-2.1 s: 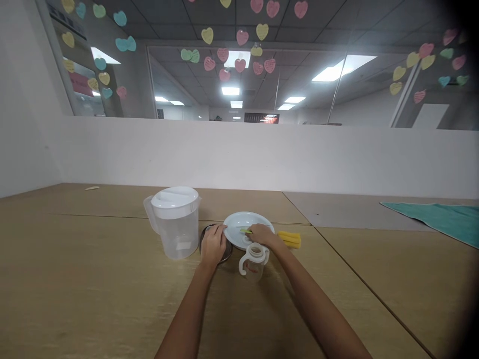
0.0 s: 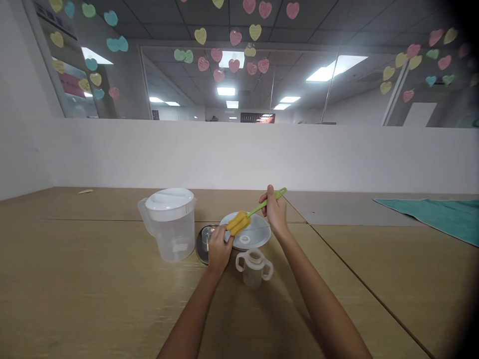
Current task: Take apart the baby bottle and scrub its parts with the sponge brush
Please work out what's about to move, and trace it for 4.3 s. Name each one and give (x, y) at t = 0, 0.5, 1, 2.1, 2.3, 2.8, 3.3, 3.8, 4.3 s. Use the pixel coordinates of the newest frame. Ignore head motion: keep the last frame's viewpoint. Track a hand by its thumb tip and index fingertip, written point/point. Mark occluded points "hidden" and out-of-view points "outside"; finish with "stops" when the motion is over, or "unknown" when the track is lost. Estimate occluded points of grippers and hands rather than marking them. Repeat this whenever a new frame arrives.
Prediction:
yellow sponge brush with green handle: (254, 211) (258, 207) (260, 207) (263, 207) (263, 210) (255, 220) (250, 224) (245, 222) (246, 218)
clear silicone bottle nipple: (230, 227) (231, 227) (233, 222) (211, 232) (214, 233) (214, 237) hidden hidden hidden
left hand: (230, 234)/(231, 227) (231, 231)/(230, 226) (231, 233)/(235, 232) (215, 226)/(214, 234) (216, 231)/(215, 237) (214, 240)/(213, 237) (218, 234)/(222, 230) (235, 237)/(235, 236) (235, 237)/(234, 238)
right hand: (271, 186)/(261, 202) (277, 186)/(266, 201) (271, 189)/(262, 201) (276, 187)/(266, 201) (267, 191)/(262, 205) (251, 207)/(257, 215) (245, 211)/(249, 222) (240, 211)/(243, 222) (241, 209)/(244, 220)

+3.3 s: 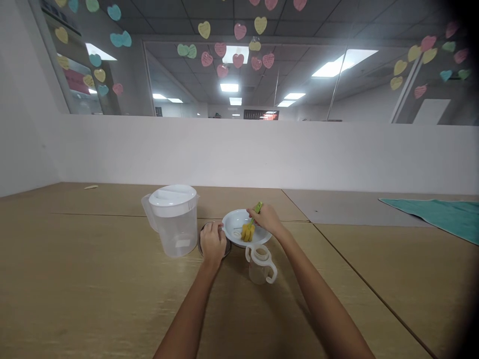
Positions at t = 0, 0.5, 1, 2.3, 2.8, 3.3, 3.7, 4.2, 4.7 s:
yellow sponge brush with green handle: (252, 221) (247, 219) (248, 215) (253, 214) (259, 206) (256, 205) (256, 204) (262, 202) (265, 201)
white bottle collar ring: hidden hidden hidden (230, 232) (233, 230) (231, 232) (223, 227) (215, 233) (217, 237)
left hand: (220, 230)/(224, 227) (237, 234)/(237, 233) (237, 234)/(236, 234) (233, 232)/(231, 227) (238, 231)/(231, 224) (238, 231)/(229, 224) (228, 226)/(222, 222) (218, 235)/(214, 237) (224, 232)/(225, 232)
right hand: (247, 208)/(251, 219) (242, 208)/(245, 219) (243, 207)/(246, 217) (258, 196)/(257, 208) (260, 191)/(258, 203) (253, 195)/(253, 208) (270, 183)/(265, 197) (276, 182)/(273, 195) (278, 182)/(274, 194)

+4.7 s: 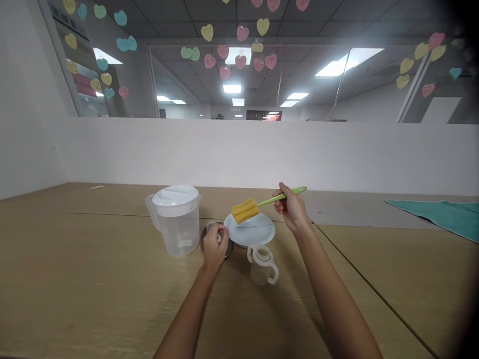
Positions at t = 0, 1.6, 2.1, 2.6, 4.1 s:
yellow sponge brush with green handle: (267, 201) (277, 198) (279, 201) (277, 202) (268, 203)
clear baby bottle with white handles: (261, 265) (267, 266) (249, 274) hidden (227, 229)
left hand: (226, 232)/(227, 232) (269, 285)/(274, 262) (247, 279)/(249, 264) unknown
right hand: (280, 182)/(276, 195) (290, 180)/(286, 191) (293, 179)/(291, 193) (290, 180)/(288, 194) (278, 183)/(273, 197)

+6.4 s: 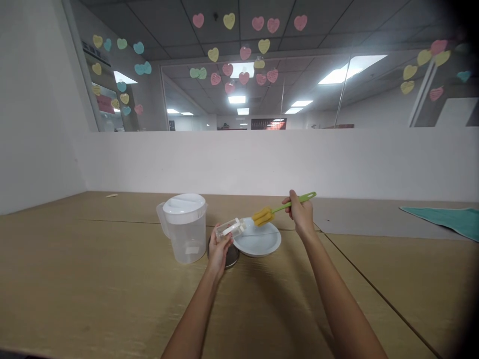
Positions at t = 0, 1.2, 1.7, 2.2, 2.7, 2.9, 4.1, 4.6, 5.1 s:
yellow sponge brush with green handle: (281, 207) (279, 209) (278, 208) (286, 204) (288, 203) (289, 203) (292, 234) (293, 243) (293, 249)
clear baby bottle with white handles: (228, 230) (239, 235) (251, 245) (279, 274) (269, 266) stops
left hand: (230, 233)/(220, 224) (244, 243)/(234, 231) (256, 254)/(252, 250) (284, 292)/(276, 280) (268, 281)/(256, 276) (261, 270)/(248, 272) (230, 251)/(229, 248) (231, 251)/(228, 251) (228, 248)/(228, 249)
right hand: (291, 190)/(283, 202) (290, 188)/(282, 202) (293, 186)/(283, 201) (303, 184)/(294, 197) (303, 186)/(295, 198) (303, 186)/(296, 197) (301, 236)/(291, 234) (299, 246)/(293, 246) (282, 226)/(283, 234)

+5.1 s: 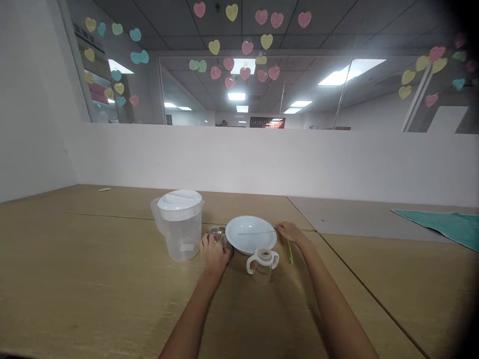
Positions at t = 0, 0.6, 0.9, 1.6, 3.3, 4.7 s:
clear silicone bottle nipple: (222, 237) (230, 243) (234, 247) (242, 255) (235, 243) (239, 239)
thin wire straw brush: (255, 233) (257, 230) (262, 227) (256, 228) hidden (248, 226)
left hand: (223, 246)/(222, 247) (225, 237)/(229, 228) (230, 241)/(236, 234) (234, 240)/(242, 238) (237, 244)/(242, 248) (242, 241)/(245, 240)
right hand: (276, 225)/(277, 233) (272, 221)/(277, 226) (272, 214)/(274, 216) (267, 218)/(266, 220) (262, 211)/(262, 219) (255, 202)/(254, 217)

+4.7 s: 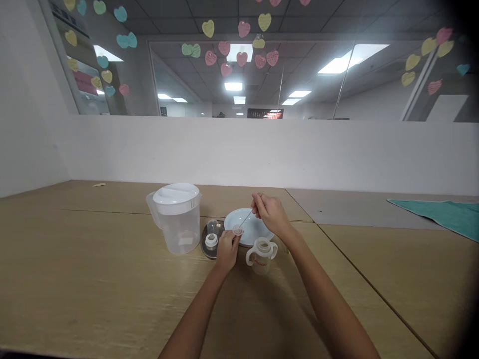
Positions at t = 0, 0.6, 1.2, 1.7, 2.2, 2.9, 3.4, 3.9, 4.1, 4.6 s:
thin wire straw brush: (246, 218) (245, 221) hidden hidden hidden hidden (263, 195) (255, 216) (254, 219) (258, 210)
left hand: (240, 233)/(244, 233) (241, 234)/(244, 234) (240, 234)/(243, 235) (237, 234)/(241, 237) (239, 236)/(241, 242) (240, 233)/(241, 242) (244, 238)/(248, 240) (245, 239)/(248, 238) stops
right hand: (253, 194)/(253, 209) (249, 198)/(251, 214) (240, 217)/(237, 220) (231, 225)/(234, 228) (228, 224)/(235, 233) (229, 217)/(234, 228) (285, 183)/(276, 193) (265, 208)/(264, 212) (267, 212)/(265, 214) (274, 185)/(272, 181)

